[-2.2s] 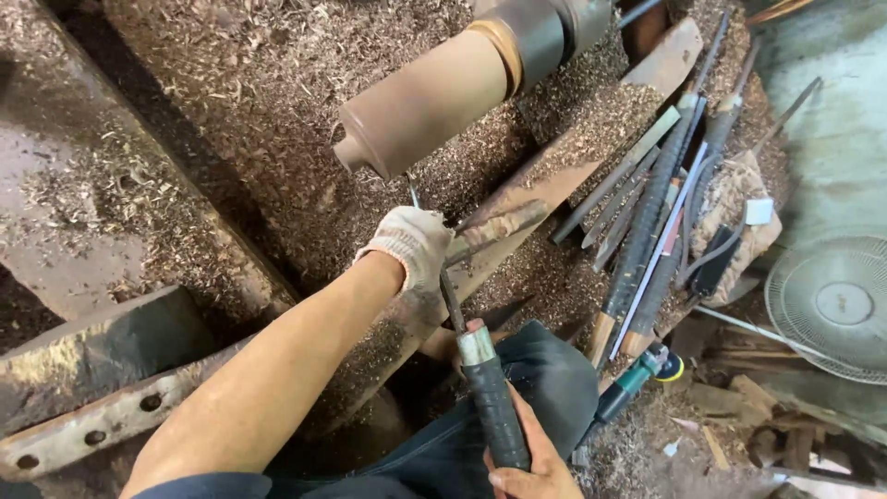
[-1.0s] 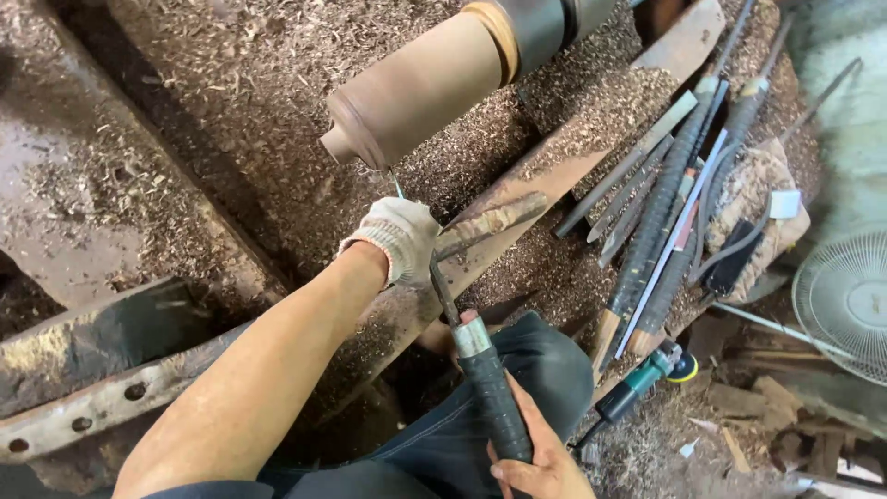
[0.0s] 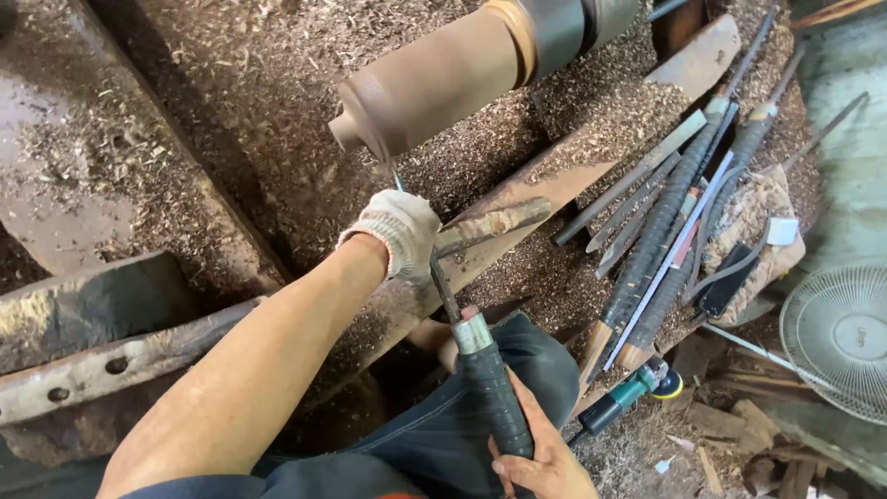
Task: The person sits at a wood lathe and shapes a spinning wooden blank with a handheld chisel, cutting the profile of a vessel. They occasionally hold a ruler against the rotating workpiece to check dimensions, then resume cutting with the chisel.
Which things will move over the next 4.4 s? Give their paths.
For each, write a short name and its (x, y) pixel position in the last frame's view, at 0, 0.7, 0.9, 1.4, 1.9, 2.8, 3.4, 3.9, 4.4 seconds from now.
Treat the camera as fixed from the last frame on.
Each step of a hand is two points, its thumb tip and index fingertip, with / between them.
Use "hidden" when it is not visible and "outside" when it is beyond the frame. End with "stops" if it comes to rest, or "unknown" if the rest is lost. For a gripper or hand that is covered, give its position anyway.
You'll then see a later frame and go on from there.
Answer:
long turning chisel with black wrapped handle: (468, 327) (462, 330) (456, 332) (460, 328) (469, 322) (459, 331) (470, 325) (476, 323) (484, 361)
left hand: (413, 265)/(406, 251) (413, 263)/(407, 247) (411, 266)/(405, 246) (413, 266)/(404, 245) (416, 269)/(409, 247) (414, 271)/(409, 246) (419, 271)/(410, 248) (420, 274)/(413, 248) (425, 242)/(444, 212)
right hand: (497, 467)/(501, 365) (480, 475)/(488, 371) (463, 475)/(479, 372) (478, 469)/(492, 370) (503, 460)/(502, 358) (468, 473)/(485, 369) (495, 464)/(501, 363) (509, 456)/(510, 357) unknown

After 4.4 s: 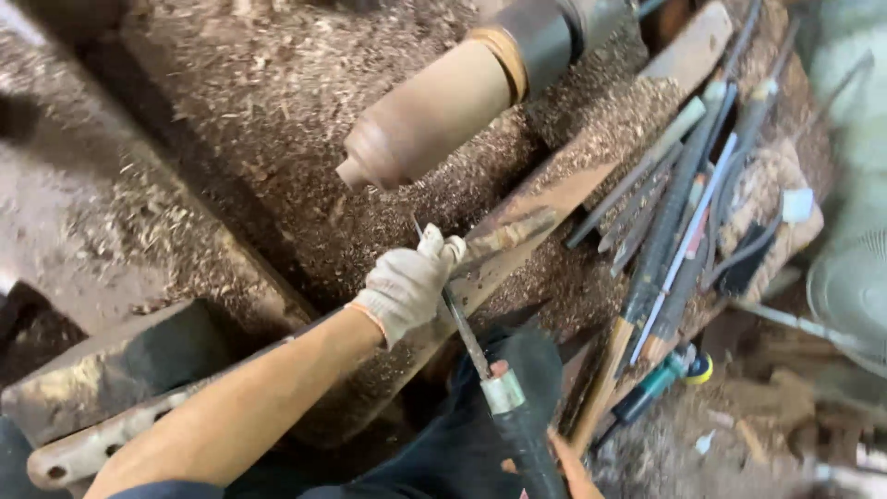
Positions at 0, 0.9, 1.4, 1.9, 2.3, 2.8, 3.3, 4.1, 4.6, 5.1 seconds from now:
long turning chisel with black wrapped handle: (496, 383) (454, 370) (470, 364) (482, 357) (471, 366) (454, 370) (457, 368) (476, 358) (482, 354) (475, 369)
long wooden tool rest bar with holes: (284, 341) (284, 341) (284, 341) (284, 341) (284, 341) (284, 341) (284, 341) (284, 341) (284, 341) (289, 324)
left hand: (432, 273)/(448, 244) (417, 287)/(423, 269) (421, 290)/(419, 275) (423, 298)/(417, 278) (422, 293)/(420, 276) (418, 292)/(423, 269) (415, 289)/(412, 274) (420, 292)/(412, 276) (417, 308)/(422, 256) (323, 345)/(269, 294)

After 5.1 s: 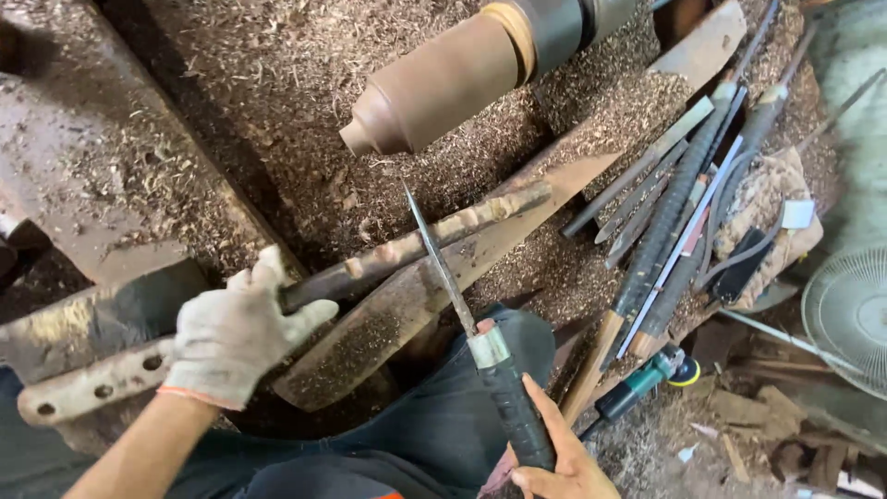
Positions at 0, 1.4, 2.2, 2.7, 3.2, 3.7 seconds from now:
long turning chisel with black wrapped handle: (485, 342) (469, 329) (482, 322) (476, 325) (468, 328) (478, 325)
long wooden tool rest bar with holes: (302, 292) (262, 321) stops
left hand: (336, 314)/(283, 263) (422, 262)/(425, 241) stops
right hand: (514, 477)/(525, 377) (487, 465)/(503, 367) (515, 455)/(515, 360) (500, 454)/(511, 361) (478, 466)/(500, 368) (503, 455)/(510, 360)

